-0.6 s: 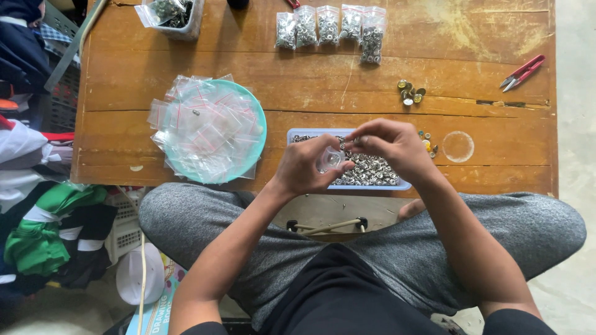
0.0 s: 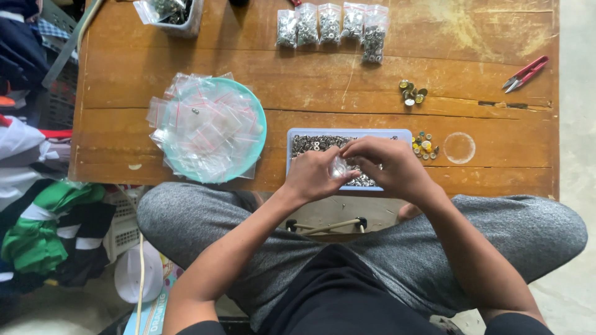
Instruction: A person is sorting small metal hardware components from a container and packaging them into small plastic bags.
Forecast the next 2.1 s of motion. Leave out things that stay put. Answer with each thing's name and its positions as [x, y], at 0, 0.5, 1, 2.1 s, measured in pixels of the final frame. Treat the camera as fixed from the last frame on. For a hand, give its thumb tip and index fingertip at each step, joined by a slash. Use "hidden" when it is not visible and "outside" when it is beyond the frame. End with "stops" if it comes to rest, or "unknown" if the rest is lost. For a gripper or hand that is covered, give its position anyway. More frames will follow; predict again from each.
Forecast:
left hand: [357, 175]/[338, 163] [358, 181]/[345, 157] [351, 167]/[346, 152] [350, 167]/[349, 156]

